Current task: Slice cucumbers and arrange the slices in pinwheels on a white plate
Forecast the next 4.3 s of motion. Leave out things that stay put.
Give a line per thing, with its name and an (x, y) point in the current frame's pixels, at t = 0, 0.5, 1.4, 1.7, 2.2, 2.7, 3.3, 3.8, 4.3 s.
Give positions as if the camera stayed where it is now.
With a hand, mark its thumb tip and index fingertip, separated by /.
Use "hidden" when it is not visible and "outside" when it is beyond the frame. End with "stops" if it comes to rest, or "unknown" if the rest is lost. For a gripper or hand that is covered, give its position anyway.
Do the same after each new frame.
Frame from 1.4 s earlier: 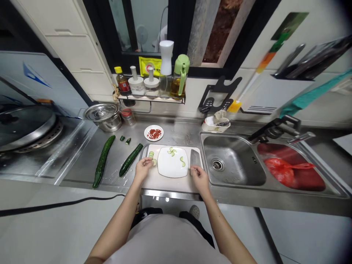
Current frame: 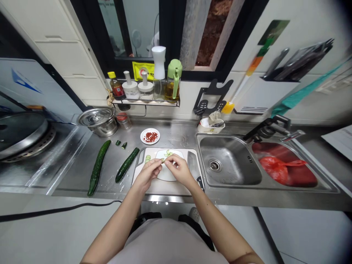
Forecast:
thin cucumber slice: (163, 160) (162, 159) (165, 161) (165, 163) (168, 164) (175, 163) (178, 163) stops
left hand: (163, 159)/(161, 163) (165, 162)/(160, 160) (165, 163)/(162, 160) (165, 163)/(163, 160) (166, 164)/(164, 164) (173, 163)/(171, 161) (175, 164)/(176, 162) stops
right hand: (165, 161)/(165, 164) (166, 163)/(166, 165) (168, 163)/(168, 167) (166, 163)/(168, 166) (170, 163)/(172, 164) (179, 161)/(179, 162) (183, 161)/(181, 162) stops

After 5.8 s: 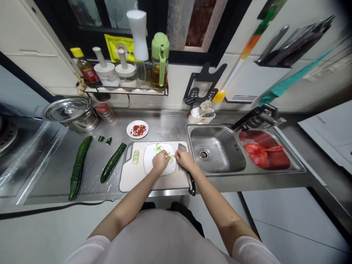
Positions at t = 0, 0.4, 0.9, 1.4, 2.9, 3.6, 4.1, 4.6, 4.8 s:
thin cucumber slice: (135, 161) (135, 161) (135, 161) (135, 161) (135, 158) (138, 159) (150, 159) (152, 158) (153, 156)
left hand: (169, 156)/(167, 156) (169, 156)/(167, 156) (165, 157)/(164, 157) (148, 171)/(147, 171) (136, 161)/(132, 160) (138, 156)/(136, 155) (151, 157)/(148, 151) (150, 154)/(153, 161) (153, 157)/(152, 158)
right hand: (175, 155)/(176, 156) (174, 156)/(176, 157) (178, 154)/(178, 155) (182, 159)/(182, 160) (179, 164)/(179, 166) (173, 162)/(172, 162) (153, 156)/(152, 157) (157, 157)/(154, 159) (156, 159)/(154, 160)

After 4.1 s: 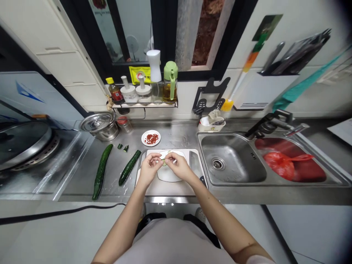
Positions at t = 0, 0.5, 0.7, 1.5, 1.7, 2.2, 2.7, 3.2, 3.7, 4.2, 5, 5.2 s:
thin cucumber slice: (164, 162) (165, 161) (167, 159) (167, 159) (169, 164) (170, 172) (171, 174) stops
left hand: (164, 160)/(161, 156) (163, 157)/(166, 164) (166, 159)/(165, 162) (168, 161)/(165, 158) (170, 166)/(167, 162) (167, 175)/(169, 170) (167, 174)/(169, 172) (167, 174)/(169, 173) (168, 174)/(169, 173) (168, 174)/(169, 173) (149, 164)/(145, 163) (150, 164)/(147, 163)
right hand: (166, 159)/(165, 161) (170, 160)/(167, 162) (169, 161)/(167, 163) (170, 162)/(170, 163) (172, 167)/(171, 168) (174, 175)/(173, 177) (174, 177)/(172, 176) (174, 178)/(171, 176) (173, 178)/(171, 177) (173, 178)/(172, 176) (179, 173)/(176, 172) (180, 174)/(177, 173)

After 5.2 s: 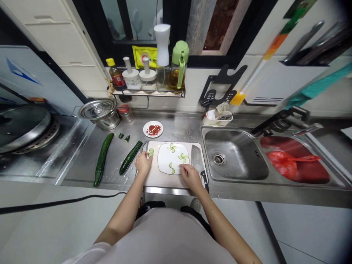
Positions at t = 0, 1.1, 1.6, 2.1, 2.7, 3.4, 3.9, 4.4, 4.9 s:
thin cucumber slice: (151, 155) (168, 161) (169, 160) (171, 162) (171, 165) (171, 167) stops
left hand: (151, 156)/(149, 155) (167, 160)/(165, 157) (168, 157)/(165, 154) (170, 159)/(168, 151) (169, 163)/(168, 161) (168, 168)/(169, 168) (167, 168)/(169, 168) (169, 166)/(168, 166) (171, 166)/(168, 167)
right hand: (182, 168)/(178, 167) (170, 158)/(170, 159) (171, 158)/(170, 160) (172, 159)/(172, 161) (172, 161)/(173, 162) (175, 165)/(173, 167) (174, 165)/(173, 166) (178, 164)/(178, 165) (178, 166)/(179, 166)

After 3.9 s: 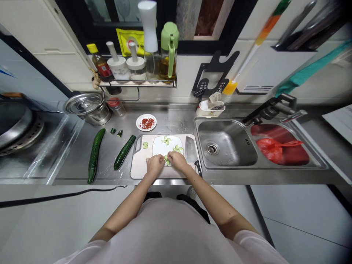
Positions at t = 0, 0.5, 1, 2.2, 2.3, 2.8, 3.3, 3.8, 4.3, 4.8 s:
thin cucumber slice: (145, 146) (145, 146) (145, 146) (145, 146) (145, 146) (145, 146) (148, 144) (163, 147) (164, 150) (163, 152)
left hand: (163, 160)/(164, 160) (164, 158)/(164, 158) (166, 158)/(164, 158) (154, 155)/(154, 156) (152, 154)/(152, 154) (145, 146)/(142, 146) (149, 143)/(147, 144) (163, 149)/(161, 145) (163, 151)/(163, 148) (162, 151)/(159, 154)
right hand: (169, 157)/(169, 158) (173, 155)/(173, 156) (173, 157)/(174, 157) (181, 154)/(177, 150) (181, 152)/(178, 148) (182, 154)/(180, 151) (180, 154)/(177, 152) (164, 146)/(164, 149) (164, 149)/(167, 151) (166, 149)/(165, 151)

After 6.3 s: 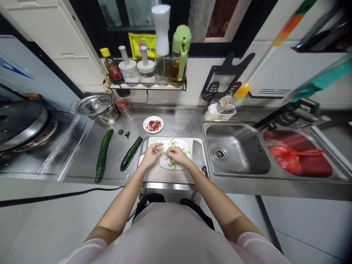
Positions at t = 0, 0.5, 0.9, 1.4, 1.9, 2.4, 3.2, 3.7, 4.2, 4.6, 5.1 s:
thin cucumber slice: (152, 146) (152, 146) (152, 146) (152, 146) (152, 146) (152, 146) (152, 146) (152, 146) (162, 148) (166, 152) (169, 151)
left hand: (164, 151)/(163, 145) (162, 152)/(163, 147) (161, 151)/(163, 148) (161, 150)/(163, 148) (162, 150)/(164, 148) (162, 150)/(164, 148) (150, 148)/(148, 146) (153, 147)/(151, 145) (160, 146)/(157, 142) (165, 150)/(162, 143) (168, 153)/(163, 147)
right hand: (166, 153)/(166, 155) (165, 153)/(165, 155) (165, 153)/(164, 152) (165, 155)/(164, 153) (164, 155)/(165, 154) (165, 154)/(165, 153) (180, 154)/(178, 154) (181, 158)/(179, 157) (173, 148)/(171, 145) (168, 148)/(169, 151) (170, 148)/(170, 150)

